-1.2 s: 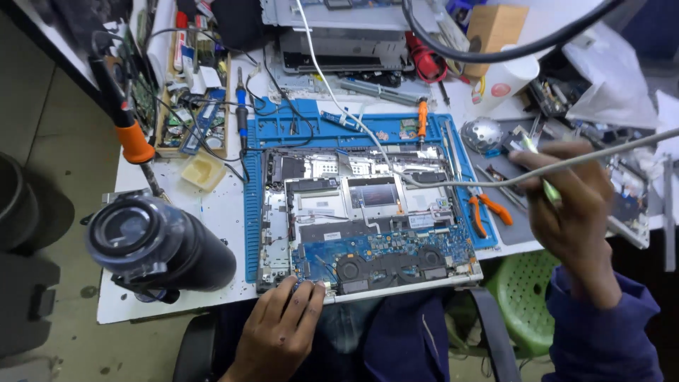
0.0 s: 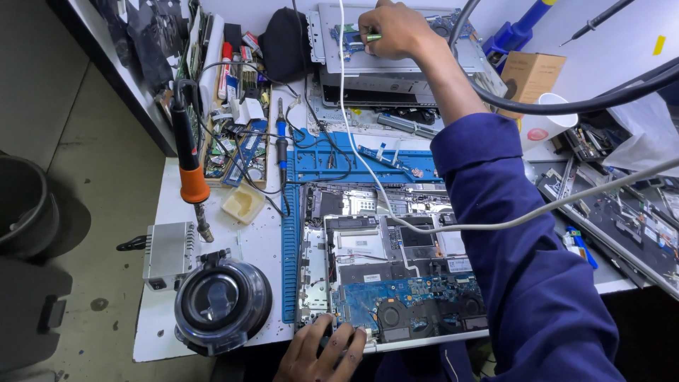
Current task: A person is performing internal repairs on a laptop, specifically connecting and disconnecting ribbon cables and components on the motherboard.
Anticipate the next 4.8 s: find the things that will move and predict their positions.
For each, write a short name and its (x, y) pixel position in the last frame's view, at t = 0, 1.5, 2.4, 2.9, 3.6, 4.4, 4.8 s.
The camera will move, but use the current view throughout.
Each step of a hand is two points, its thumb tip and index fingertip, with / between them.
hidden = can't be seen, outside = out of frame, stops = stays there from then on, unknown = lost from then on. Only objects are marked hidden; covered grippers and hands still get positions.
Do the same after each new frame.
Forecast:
green screwdriver: (372, 37) (371, 29) (367, 30) (371, 29) (382, 145) (403, 371) (399, 375)
small white ribbon cable: (355, 47) (359, 47) (361, 43) (359, 43) (363, 152) (370, 350) (366, 363)
left hand: (365, 344)/(365, 333) (362, 350)/(365, 334) (362, 350)/(363, 335) (363, 350)/(363, 334) (346, 348)/(354, 332) (357, 354)/(360, 343) (353, 363)/(359, 355)
right hand: (376, 47)/(369, 44) (368, 37)/(365, 38) (381, 39)/(369, 39) (374, 39)/(369, 44) (449, 121)/(469, 133) (401, 357)/(377, 362) (392, 361)/(373, 368)

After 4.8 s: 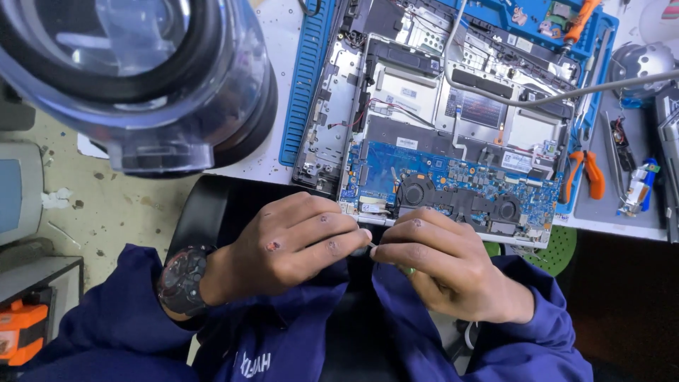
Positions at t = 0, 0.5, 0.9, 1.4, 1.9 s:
green screwdriver: (410, 271) (389, 257) (401, 238) stops
small white ribbon cable: (371, 245) (364, 211) (368, 191) (374, 190) (376, 189)
left hand: (356, 243)/(366, 234) (352, 210)/(353, 205) (354, 198)/(358, 175) (361, 194)/(360, 186) (364, 194)/(361, 187)
right hand: (408, 254)/(377, 252) (397, 244)/(369, 213) (409, 212)/(384, 190) (406, 213)/(385, 193) (411, 219)/(386, 194)

